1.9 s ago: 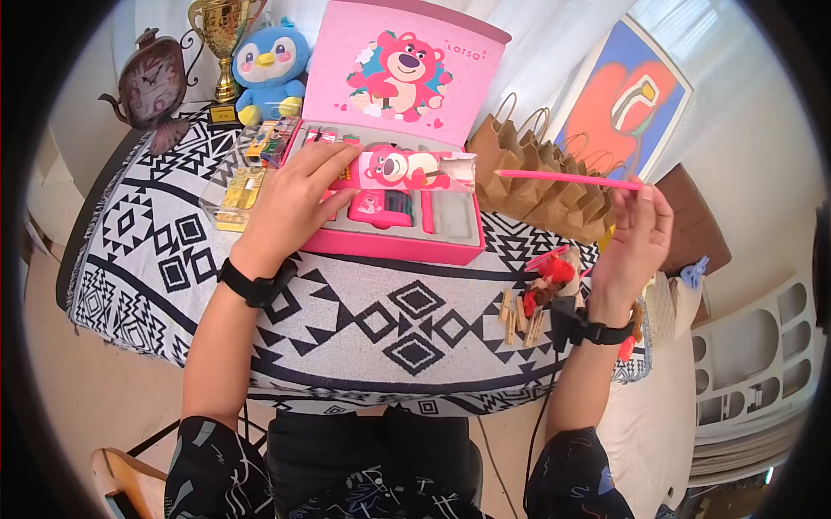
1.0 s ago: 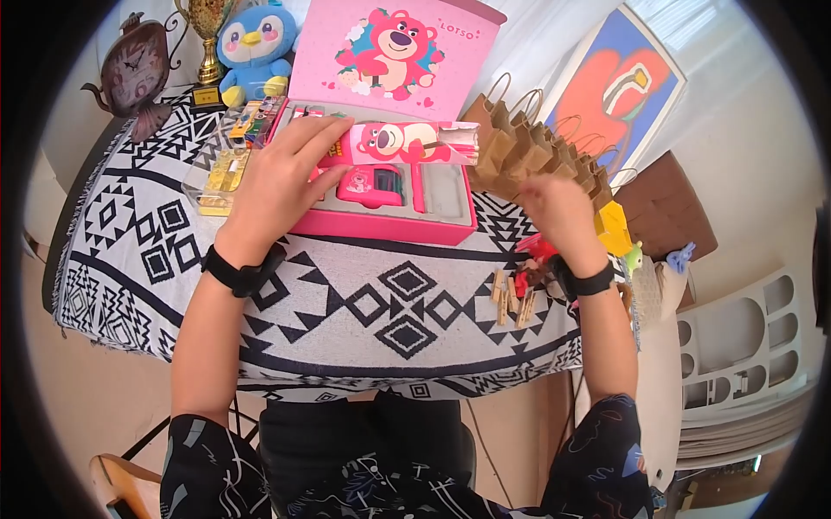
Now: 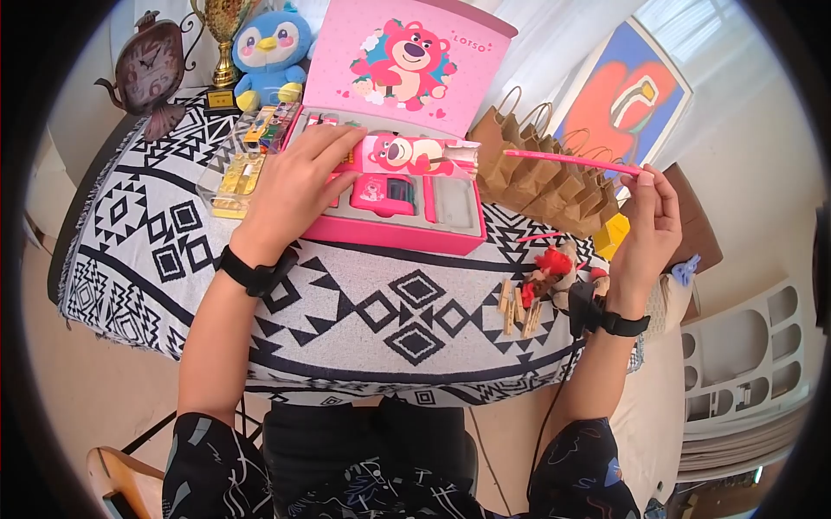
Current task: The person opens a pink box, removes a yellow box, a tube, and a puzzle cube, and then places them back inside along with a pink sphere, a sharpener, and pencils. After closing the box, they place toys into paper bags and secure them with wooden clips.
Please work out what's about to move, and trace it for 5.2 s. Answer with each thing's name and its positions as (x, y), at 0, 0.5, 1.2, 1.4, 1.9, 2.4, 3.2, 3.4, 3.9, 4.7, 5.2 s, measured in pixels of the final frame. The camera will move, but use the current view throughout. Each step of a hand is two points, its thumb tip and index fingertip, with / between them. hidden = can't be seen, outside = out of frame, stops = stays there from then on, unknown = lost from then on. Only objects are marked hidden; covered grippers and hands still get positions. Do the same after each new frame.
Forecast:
pink pencil: (574, 160) (498, 158) hidden hidden hidden hidden hidden hidden hidden hidden hidden
pink pencil: (541, 237) (541, 237) (551, 198) (554, 187) (559, 160) (486, 157) hidden hidden hidden hidden hidden
pink pencil: hidden hidden hidden hidden hidden hidden hidden hidden (593, 171) (483, 169) hidden
pink bear pencil box: (409, 156) (417, 157) (416, 157) (414, 155) (412, 154) (421, 161) (424, 154) (423, 154) (417, 156) (430, 171) (430, 169)
left hand: (353, 174)/(364, 128) (359, 176)/(370, 129) (356, 178)/(369, 130) (356, 177)/(370, 129) (355, 177)/(366, 129) (361, 183)/(375, 134) (357, 176)/(372, 128) (356, 177)/(372, 129) (356, 180)/(368, 131) (366, 185)/(383, 140) (370, 187)/(381, 142)
right hand: (645, 178)/(643, 167) (544, 170)/(548, 163) (517, 236)/(519, 236) (517, 232)/(514, 232) (635, 182)/(637, 176) (505, 163)/(512, 161) (576, 262)/(582, 253) (577, 245)/(580, 244) (642, 177)/(652, 170) (513, 176)/(519, 166) (476, 183)/(487, 160)

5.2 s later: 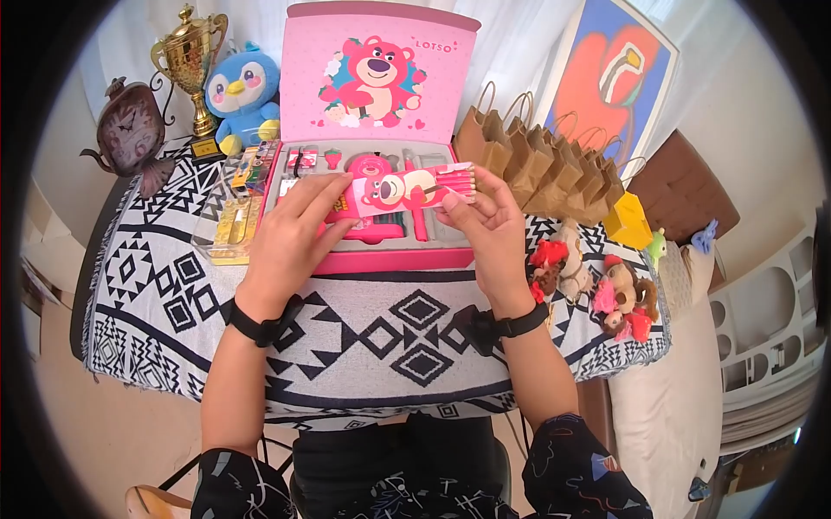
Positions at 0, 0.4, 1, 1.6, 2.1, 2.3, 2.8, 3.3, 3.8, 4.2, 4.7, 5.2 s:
pink bear pencil box: (404, 191) (479, 165) (444, 194) (442, 201) (440, 197) (440, 197) (440, 197) (440, 197) (440, 197) hidden hidden hidden
pink Lotso gift box: (371, 210) (371, 210) (371, 210) (371, 210) (371, 210) (371, 210) (371, 210) (349, 199) (374, 198) (375, 207) stops
left hand: (347, 220)/(347, 174) (352, 229)/(350, 195) (349, 264)/(351, 244) (351, 263)/(351, 249) (351, 262)/(350, 250) (353, 261)/(350, 249) (332, 184)/(331, 176) (358, 21)/outside (354, 45)/(366, 44) (337, 271)/(355, 235) (340, 284)/(356, 240) (364, 231)/(342, 188)
right hand: (455, 197)/(466, 168) (516, 131)/(517, 112) (447, 174)/(444, 151) (448, 200)/(439, 188) (453, 209)/(462, 201) (458, 226)/(465, 219) (464, 230)/(467, 227) (467, 234)/(468, 237) (487, 212)/(484, 218) (506, 191)/(484, 210) (460, 226)/(473, 217) (450, 259)/(469, 209)

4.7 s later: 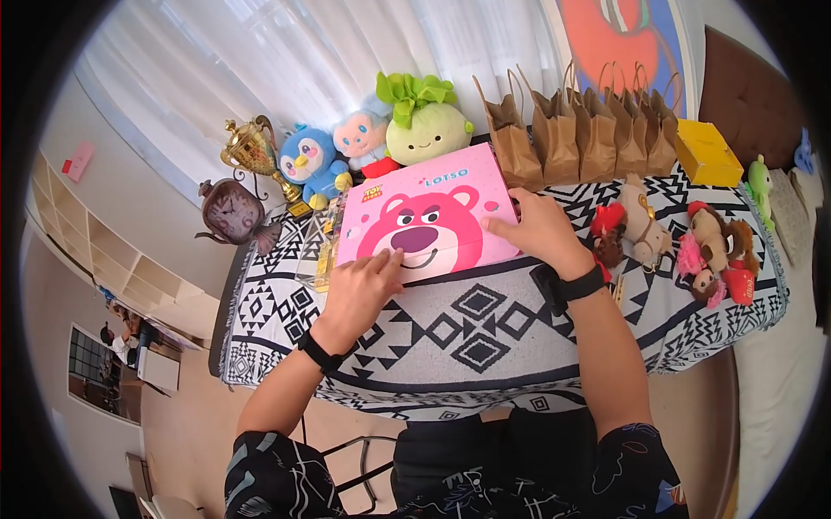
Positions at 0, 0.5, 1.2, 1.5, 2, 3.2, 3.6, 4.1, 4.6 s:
green vegetable plush: (426, 126) (426, 126) (439, 121) (436, 124) (428, 124) (407, 156) stops
brown paper bag: (514, 147) (514, 147) (514, 147) (514, 147) (514, 147) (514, 147) (514, 147) (514, 149) (524, 193)
left hand: (398, 289)/(400, 252) (401, 244)/(384, 215) (432, 153)/(396, 115) (426, 155)/(402, 118) (412, 147)/(398, 126) (368, 200)/(332, 135) (466, 229)/(462, 211) (492, 247)/(482, 232) (511, 301)/(442, 173)
right hand: (490, 218)/(513, 204) (489, 250)/(502, 198) (477, 206)/(498, 185) (473, 211)/(492, 190) (474, 211)/(490, 191) (458, 215)/(478, 160) (500, 176)/(516, 146) (516, 154)/(507, 128) (549, 220)/(551, 203)

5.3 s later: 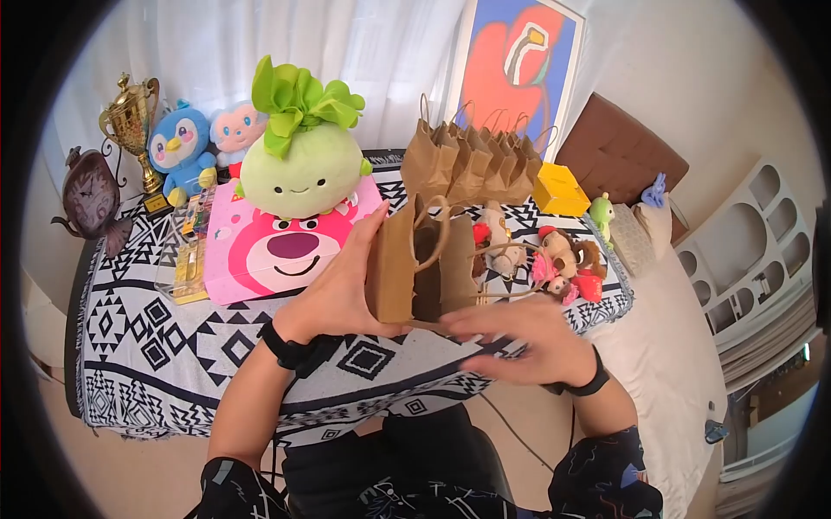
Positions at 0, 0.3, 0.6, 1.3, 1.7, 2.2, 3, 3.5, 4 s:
brown paper bag: (422, 266) (447, 256) (451, 257) (460, 310) (451, 309) (435, 301) (422, 299) (412, 302) (415, 295)
beige horse plush: (501, 243) (501, 243) (501, 243) (501, 243) (501, 243) (499, 244) (480, 237) (484, 211) (535, 192)
left hand: (405, 331)/(384, 204) (400, 322)/(381, 196) (402, 316)/(407, 222) (433, 309)/(417, 299) (407, 319)/(398, 292) (392, 333)/(383, 292) (387, 330)/(366, 289) stops
right hand: (463, 350)/(461, 334) (525, 216)/(519, 233) (497, 244)/(493, 244) (483, 282)/(479, 275) (487, 276)/(482, 262) (517, 254)/(491, 224) (501, 249)/(478, 216) (492, 230)/(486, 202) (570, 202)/(573, 164)

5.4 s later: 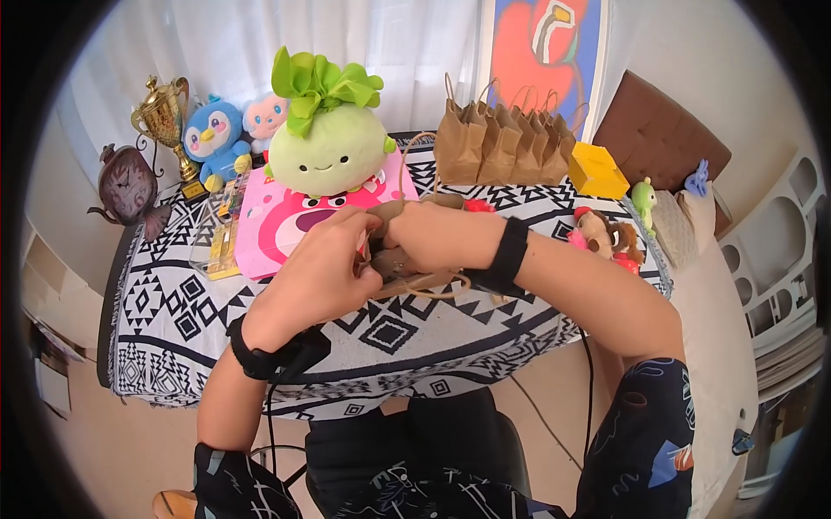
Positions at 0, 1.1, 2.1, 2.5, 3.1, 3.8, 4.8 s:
brown paper bag: (418, 266) (413, 248) (415, 258) (417, 262) (415, 267) (475, 138) (417, 144)
beige horse plush: (388, 263) (410, 248) hidden hidden hidden hidden hidden
wooden clothespin: (513, 277) (513, 277) (511, 247) (462, 231) (421, 241) (499, 94) (415, 111)
left hand: (368, 269)/(375, 229) (385, 284)/(356, 201) (397, 249)/(390, 226) (414, 245)/(405, 240) (407, 250)/(400, 242) (415, 245)/(412, 220) (424, 260)/(419, 246)
right hand: (404, 264)/(398, 250) (510, 240)/(526, 238) (505, 240)/(505, 236) (471, 232)/(473, 216) (429, 237)/(431, 217) (512, 130)/(534, 145) (453, 120)/(465, 111)

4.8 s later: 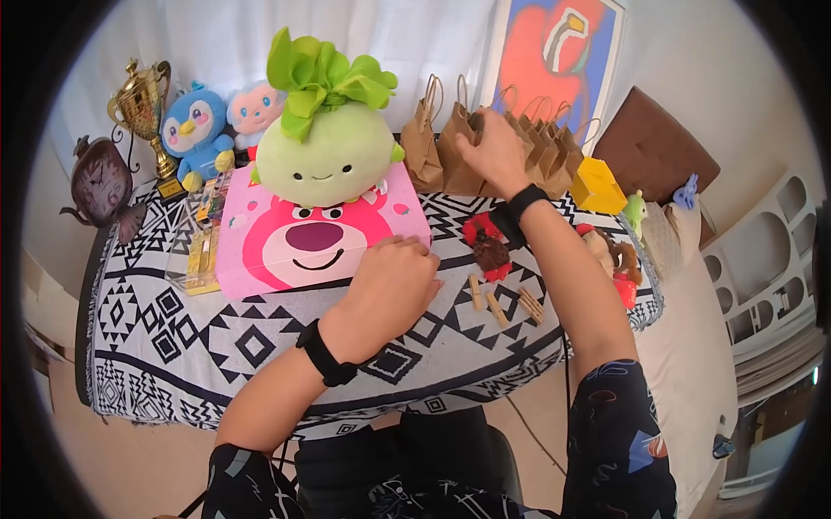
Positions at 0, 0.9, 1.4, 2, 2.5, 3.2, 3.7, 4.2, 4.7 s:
brown paper bag: (462, 156) (429, 336) (445, 331) (435, 325) (431, 313) (428, 330) (424, 322) (414, 322) (410, 306)
red and brown plush doll: (487, 247) (487, 247) (487, 247) (488, 246) (526, 220) (412, 295) hidden hidden hidden
left hand: (434, 286)/(427, 270) (424, 326)/(426, 316) (408, 353)/(373, 339) (395, 359)/(392, 330) (402, 355)/(365, 352) (402, 355)/(377, 347) (403, 347)/(377, 326) (377, 327)/(376, 312) (371, 309)/(364, 265)
right hand: (465, 127)/(478, 119) (484, 350)/(476, 344) (498, 356)/(496, 337) (519, 253)/(492, 247) (524, 243)/(526, 213) (424, 337)/(431, 291) (464, 258)/(476, 243) (459, 319)/(458, 305) (482, 276)/(488, 266)

